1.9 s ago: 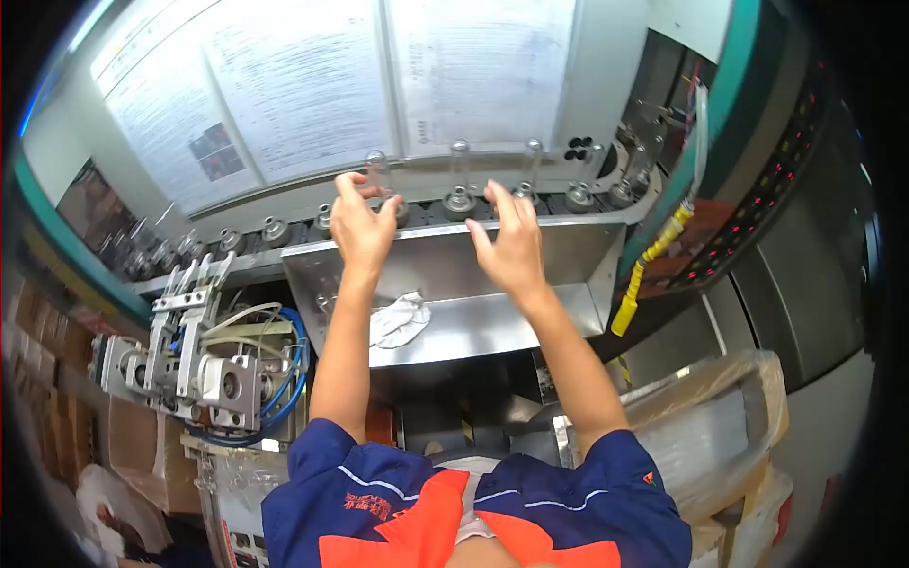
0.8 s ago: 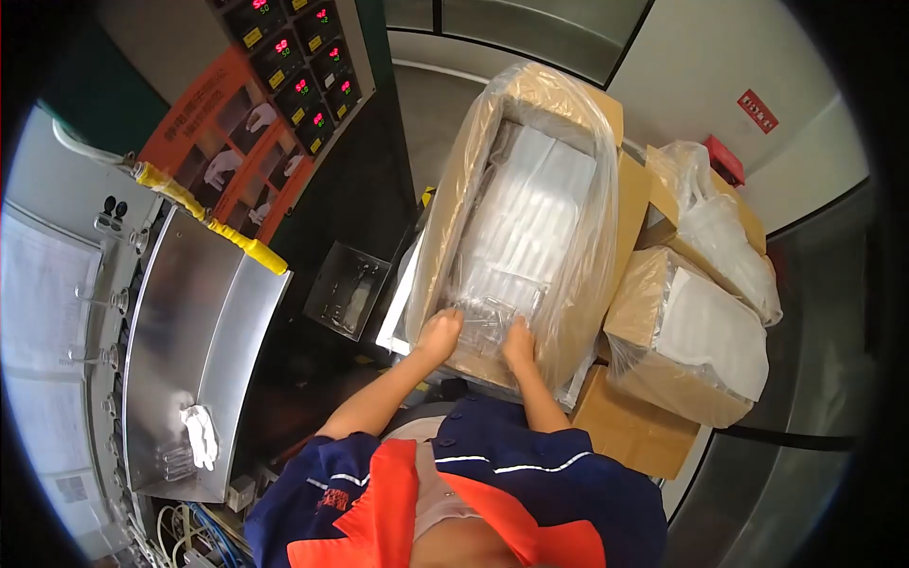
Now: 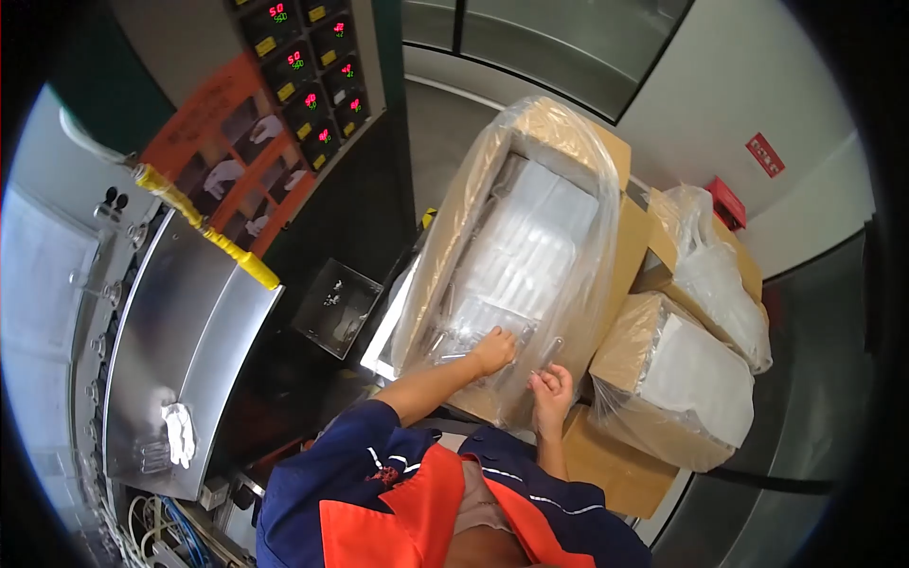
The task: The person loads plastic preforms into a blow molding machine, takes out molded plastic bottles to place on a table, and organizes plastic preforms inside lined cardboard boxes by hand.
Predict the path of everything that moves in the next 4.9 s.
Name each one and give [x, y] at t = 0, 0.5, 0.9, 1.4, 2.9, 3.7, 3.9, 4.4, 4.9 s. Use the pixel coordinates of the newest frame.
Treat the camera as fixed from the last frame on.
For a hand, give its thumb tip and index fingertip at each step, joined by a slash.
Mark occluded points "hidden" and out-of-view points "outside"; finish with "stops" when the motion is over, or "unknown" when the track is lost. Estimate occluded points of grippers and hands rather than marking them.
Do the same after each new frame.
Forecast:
clear plastic preform: [513, 338] [309, 286] [209, 426] [70, 412] [71, 391] stops
clear plastic preform: [548, 356] [430, 317] [296, 294] [77, 345] stops
clear square plastic bottle: hidden hidden [72, 474] [72, 474] [64, 471] hidden outside outside outside
clear square plastic bottle: hidden hidden [78, 499] [78, 499] [80, 498] hidden outside outside outside
left hand: [509, 354]/[511, 350] [304, 305]/[312, 307] [220, 441]/[222, 437] [83, 407]/[71, 424] [86, 483]/[85, 518] unknown
right hand: [534, 380]/[550, 365] [426, 340]/[436, 312] [298, 305]/[296, 298] [89, 359]/[78, 342] [79, 470]/[59, 451] [124, 562]/[91, 528] outside outside outside

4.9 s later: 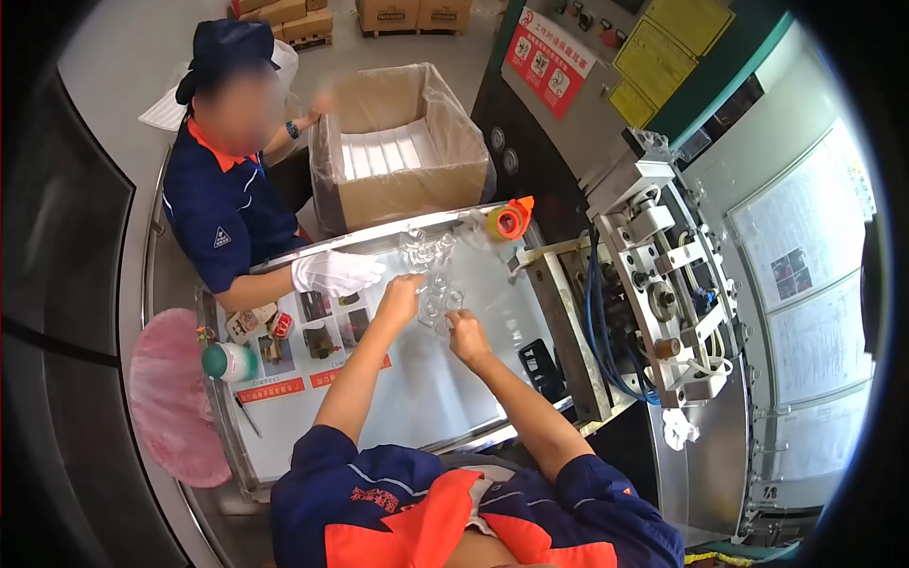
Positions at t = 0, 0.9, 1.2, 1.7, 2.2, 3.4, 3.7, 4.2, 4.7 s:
clear square plastic bottle: [429, 300] hidden hidden hidden hidden [427, 319] [427, 319] [427, 319] hidden
clear square plastic bottle: hidden [722, 189] [722, 189] [709, 182] [744, 218] [374, 259] [376, 255] [388, 256] hidden
clear square plastic bottle: hidden [765, 250] [730, 229] [731, 217] [783, 373] [407, 285] [407, 283] [418, 281] hidden
left hand: [415, 288]/[422, 280] [721, 279]/[713, 278] [700, 196]/[701, 171] [699, 202]/[691, 161] [696, 258]/[683, 193] [370, 265]/[379, 258] [377, 264]/[379, 252] [488, 353]/[484, 325] [450, 305]/[433, 277]
right hand: [453, 327]/[449, 313] [766, 323]/[767, 319] [729, 251]/[740, 236] [719, 235]/[729, 225] [744, 391]/[775, 343] [413, 280]/[412, 274] [415, 278]/[414, 270] [452, 386]/[448, 380] [511, 433]/[508, 427]

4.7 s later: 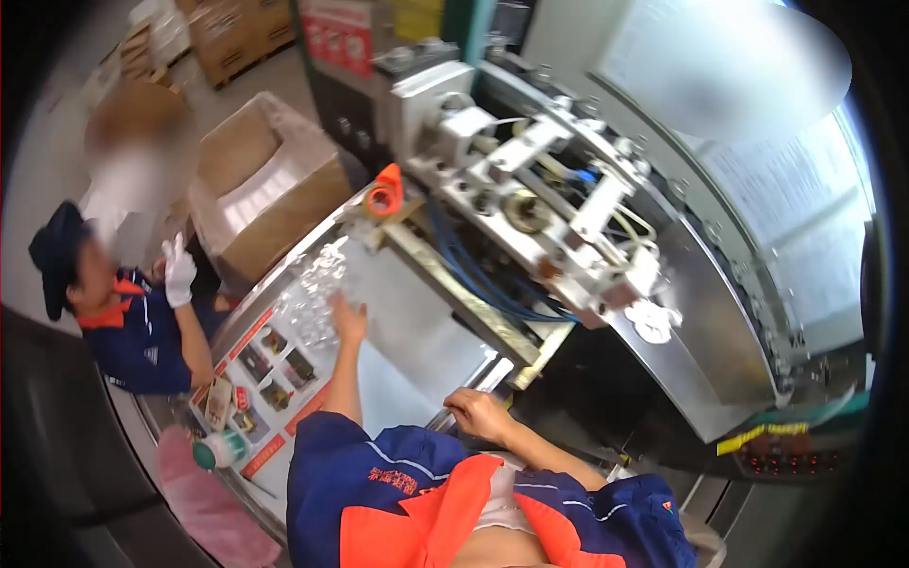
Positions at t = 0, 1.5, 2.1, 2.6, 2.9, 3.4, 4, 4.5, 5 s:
clear plastic preform: hidden [619, 511] [696, 449] [679, 409] [738, 291] [762, 251] [757, 261] stops
clear plastic preform: hidden [607, 534] [673, 526] [689, 458] [763, 399] [776, 298] stops
clear plastic preform: hidden hidden hidden hidden hidden hidden hidden [598, 540] [662, 507]
clear plastic preform: hidden hidden hidden hidden hidden hidden hidden [602, 557] outside
left hand: [364, 306]/[336, 289] [606, 511]/[609, 509] [692, 446]/[687, 448] [664, 417]/[662, 414] [738, 318]/[733, 294] [753, 273]/[754, 249] [686, 475]/[689, 470] [583, 538]/[580, 538] [656, 515]/[657, 513]
right hand: [455, 409]/[448, 404] [596, 541]/[602, 537] [658, 528]/[662, 524] [676, 464]/[679, 457] [750, 387]/[763, 379] [759, 309]/[774, 301] [594, 541]/[596, 540] [585, 551]/[591, 554] outside

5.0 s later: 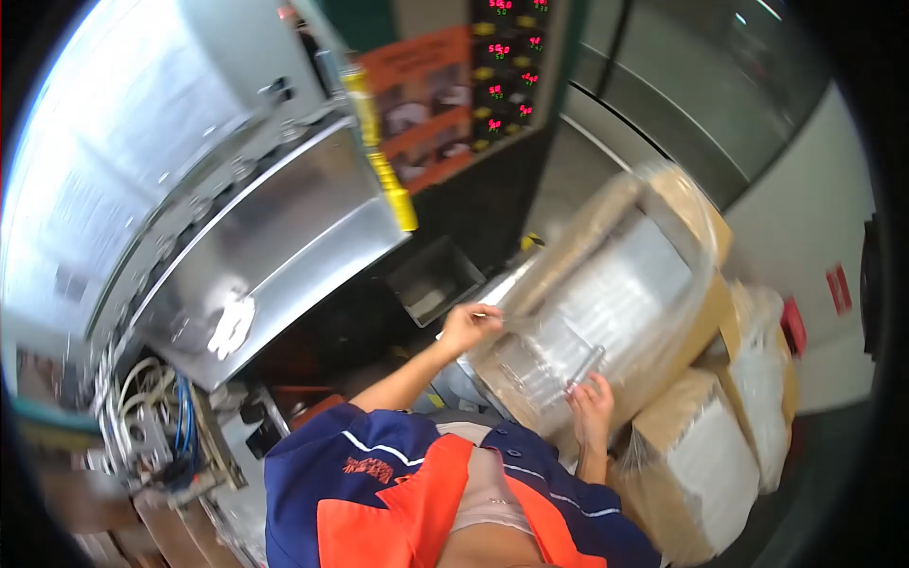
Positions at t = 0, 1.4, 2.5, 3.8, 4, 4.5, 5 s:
clear plastic preform: [487, 314] [115, 278] [115, 278] hidden hidden hidden hidden
clear plastic preform: [584, 369] [191, 269] [40, 360] hidden hidden hidden hidden
left hand: [499, 321]/[500, 317] [136, 295]/[111, 304] [287, 372]/[282, 369] [450, 387]/[448, 384] [451, 400]/[450, 397] [474, 404]/[474, 401] [492, 407]/[493, 403]
right hand: [576, 388]/[588, 372] [176, 312]/[165, 273] [89, 521]/[101, 510] [500, 544]/[505, 542] [533, 552]/[531, 549] [492, 558]/[473, 544] [533, 364]/[543, 354]

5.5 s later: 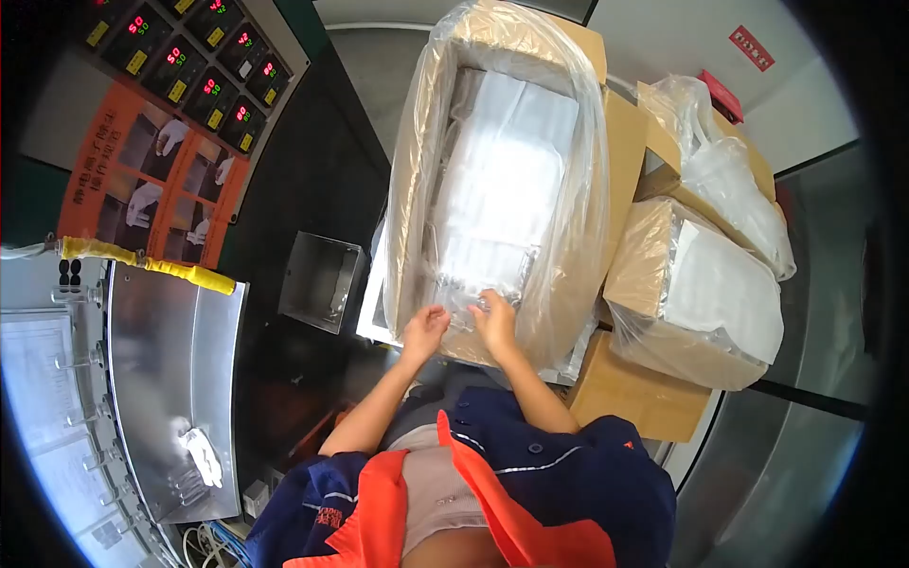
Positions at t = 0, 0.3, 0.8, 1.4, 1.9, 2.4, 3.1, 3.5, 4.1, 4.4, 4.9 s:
clear plastic preform: [466, 298] [477, 290] [500, 278] hidden hidden hidden hidden hidden hidden hidden hidden
thin clear plastic sheet: hidden hidden hidden [487, 265] [496, 264] [510, 197] [506, 263] stops
left hand: [445, 316]/[439, 306] [471, 278]/[468, 271] [511, 244]/[497, 232] [453, 282]/[444, 277] [485, 272]/[489, 264] [523, 171]/[509, 177] [485, 302]/[486, 292] [510, 293]/[496, 284] [487, 286]/[471, 294] [492, 283]/[474, 294] [486, 317]/[490, 303]
right hand: [471, 306]/[481, 296] [492, 295]/[496, 288] [507, 294]/[506, 289] [462, 307]/[471, 294] [491, 305]/[490, 290] [494, 323]/[496, 316] [491, 312]/[498, 314] [486, 314]/[498, 308] [498, 306]/[507, 302] [503, 317]/[510, 310] [495, 335]/[501, 335]

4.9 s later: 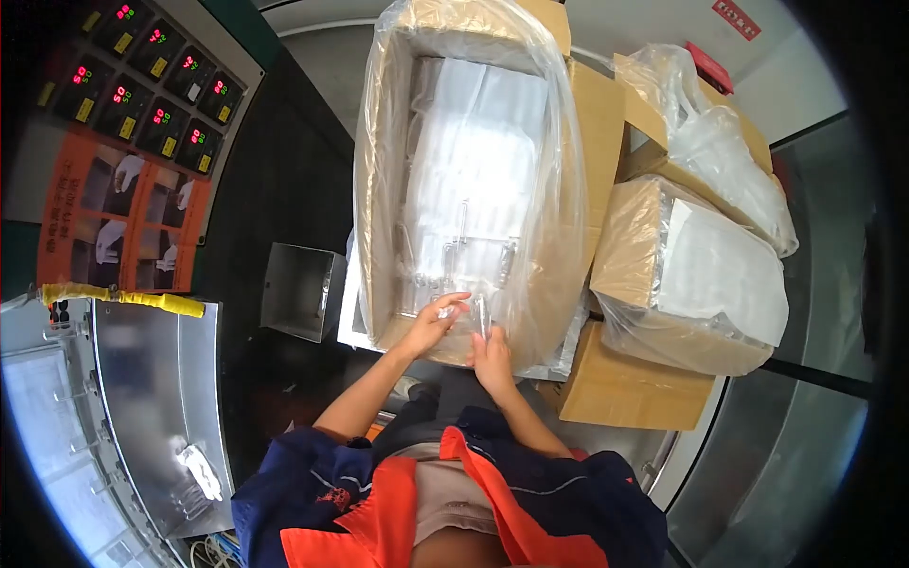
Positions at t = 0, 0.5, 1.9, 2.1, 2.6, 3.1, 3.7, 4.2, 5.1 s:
clear plastic preform: [481, 315] [510, 246] hidden hidden hidden [494, 251] [494, 251] [494, 251] hidden
clear plastic preform: hidden hidden hidden hidden hidden [413, 315] [446, 286] [472, 269] hidden
thin clear plastic sheet: [479, 260] [479, 260] [493, 252] [504, 239] [448, 182] [405, 395] [420, 291] [435, 210] [414, 206]
left hand: [463, 318]/[467, 302] [461, 299]/[465, 289] [492, 253]/[489, 248] [512, 238]/[500, 238] [464, 173]/[463, 165] [412, 364]/[413, 362] [429, 286]/[427, 271] [440, 194]/[430, 190] [436, 195]/[422, 181]
right hand: [475, 335]/[482, 334] [491, 259]/[516, 234] [461, 326]/[473, 324] [448, 325]/[458, 319] [430, 288]/[423, 276] [424, 305]/[424, 300] [449, 299]/[447, 296] [474, 289]/[470, 285] [406, 290]/[408, 279]

